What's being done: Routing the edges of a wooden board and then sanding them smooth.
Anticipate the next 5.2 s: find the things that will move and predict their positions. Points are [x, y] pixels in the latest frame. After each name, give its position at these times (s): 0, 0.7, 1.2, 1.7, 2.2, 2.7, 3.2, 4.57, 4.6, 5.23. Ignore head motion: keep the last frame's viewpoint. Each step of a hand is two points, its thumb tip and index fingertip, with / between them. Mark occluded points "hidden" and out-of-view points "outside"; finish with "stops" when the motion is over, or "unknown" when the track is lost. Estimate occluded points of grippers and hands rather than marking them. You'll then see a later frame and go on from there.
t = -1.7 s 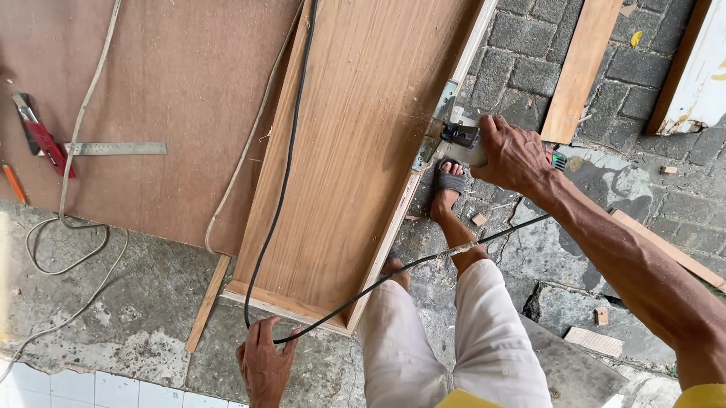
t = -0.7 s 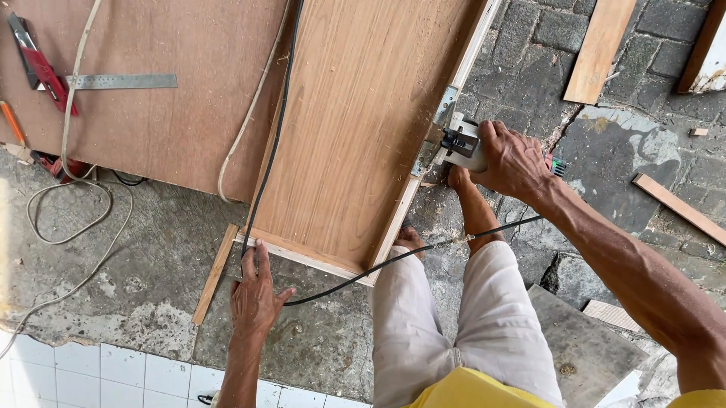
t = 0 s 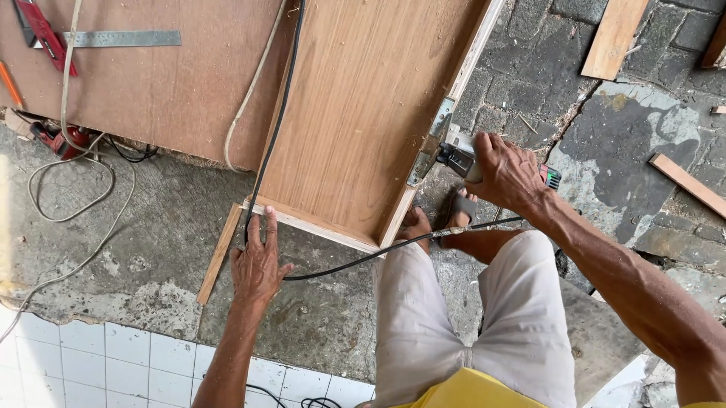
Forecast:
handheld trim router: [471, 159] [450, 205] [452, 246] [575, 274] [642, 173] outside outside hidden hidden hidden
long wooden board with raised edges: [372, 113] [366, 128] [377, 80] outside stops
black power cord: [267, 274] [264, 272] [268, 261] [337, 210] [390, 212] [338, 214] [478, 96] [565, 6] [559, 2] outside
left hand: [289, 266]/[269, 209] [280, 268]/[271, 210] [275, 256]/[268, 214] [372, 235]/[368, 211] [481, 263]/[470, 240] [300, 220]/[296, 209] outside outside outside unknown
right hand: [463, 188]/[480, 151] [442, 227]/[455, 196] [440, 274]/[461, 236] [551, 265]/[553, 243] [644, 151]/[611, 137] outside outside unknown

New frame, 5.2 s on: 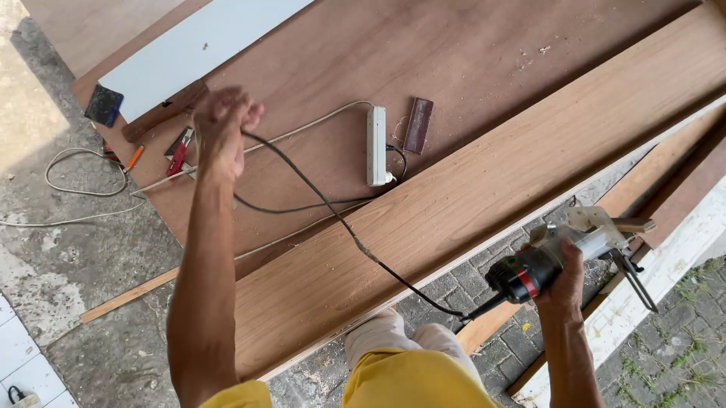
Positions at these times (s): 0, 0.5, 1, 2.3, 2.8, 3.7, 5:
handheld trim router: [556, 255] [526, 100] [473, 63] [462, 48] stops
long wooden board with raised edges: [488, 181] [488, 181] [488, 181] [488, 181] [489, 172] [486, 177] [487, 207]
black power cord: [244, 133] [294, 10] stops
white power strip: [377, 145] [377, 145] [376, 147] [323, 72] stops
left hand: [248, 94]/[242, 89] [236, 85]/[204, 88] [384, 171]/[362, 187] [452, 234]/[456, 241] [477, 230]/[480, 242] [524, 207]/[517, 217] [521, 205]/[508, 201]
right hand: [566, 232]/[554, 233] [527, 74]/[514, 83] [466, 47]/[469, 54] [459, 68]/[462, 71] [511, 138]/[504, 115] [528, 135]/[509, 113] unknown

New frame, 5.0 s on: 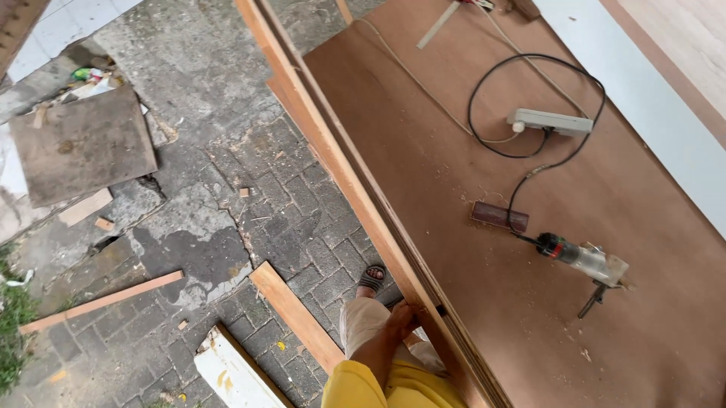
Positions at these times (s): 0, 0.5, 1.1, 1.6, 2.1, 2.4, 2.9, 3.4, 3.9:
handheld trim router: [581, 258] [581, 258] [581, 258] [581, 258] [581, 258] [581, 258] [586, 265] outside outside
long wooden board with raised edges: [414, 289] [461, 301] [495, 339] [497, 336] [494, 320] [479, 319] [473, 306] [503, 352] [503, 352]
black power cord: [544, 57] [544, 57] [544, 57] [544, 57] [544, 57] [544, 57] [544, 57] [706, 273] [546, 333]
left hand: [423, 310]/[425, 299] [429, 305]/[435, 287] [443, 281]/[455, 265] [468, 296]/[479, 262] [528, 285]/[514, 277] [521, 279]/[501, 277] [519, 276]/[506, 276] [518, 281]/[514, 261] [579, 393]/[598, 387]

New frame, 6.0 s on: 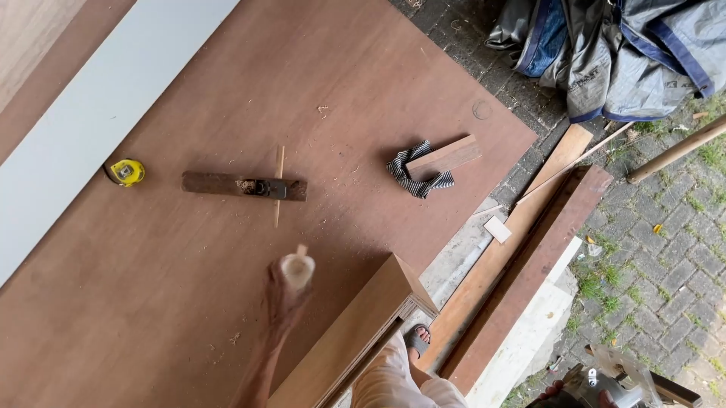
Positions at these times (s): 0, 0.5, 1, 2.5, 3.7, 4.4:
handheld trim router: hidden hidden hidden [671, 321] [505, 173] [502, 226]
long wooden board with raised edges: [352, 340] [352, 340] [352, 340] outside outside outside
black power cord: hidden hidden hidden [392, 330] [403, 319] [374, 342]
plastic glue cup with a stick: [296, 270] [439, 102] stops
left hand: [310, 283]/[286, 258] [437, 126]/[428, 75] [416, 183]/[408, 147] [471, 334]/[446, 330] [499, 208]/[501, 198] [516, 262]/[503, 256]

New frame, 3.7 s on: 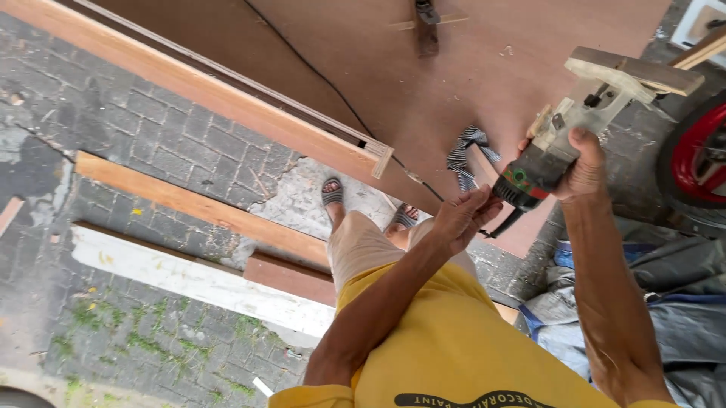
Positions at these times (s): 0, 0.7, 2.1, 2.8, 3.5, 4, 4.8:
handheld trim router: [558, 142] [498, 169] [433, 151] [431, 158] [430, 164] [428, 166] [424, 172]
long wooden board with raised edges: [193, 85] [193, 85] [130, 54] [148, 60] [159, 64] [156, 66] [154, 70]
black power cord: [369, 130] [337, 110] [287, 52] stops
left hand: [488, 189]/[494, 192] [440, 221]/[438, 214] [324, 133]/[318, 109] stops
right hand: [571, 130]/[541, 123] [468, 182]/[486, 160] [421, 173]/[439, 145] [421, 174]/[436, 149] [422, 178]/[433, 152] [422, 181]/[432, 154] [418, 185]/[428, 157]

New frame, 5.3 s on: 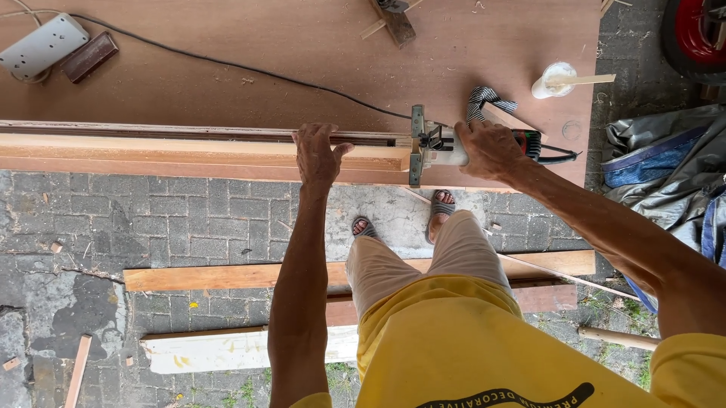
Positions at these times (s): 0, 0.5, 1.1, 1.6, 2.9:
handheld trim router: [463, 147] [463, 154] [462, 160] [462, 165] [522, 133]
left hand: [352, 146]/[337, 128] [352, 146]/[337, 129] [351, 146]/[337, 129] [352, 147]/[338, 129] [440, 176]/[420, 139]
right hand: [462, 164]/[461, 134] [461, 170]/[460, 139] [461, 176]/[460, 145] [461, 182]/[460, 155] [511, 168]/[526, 131]

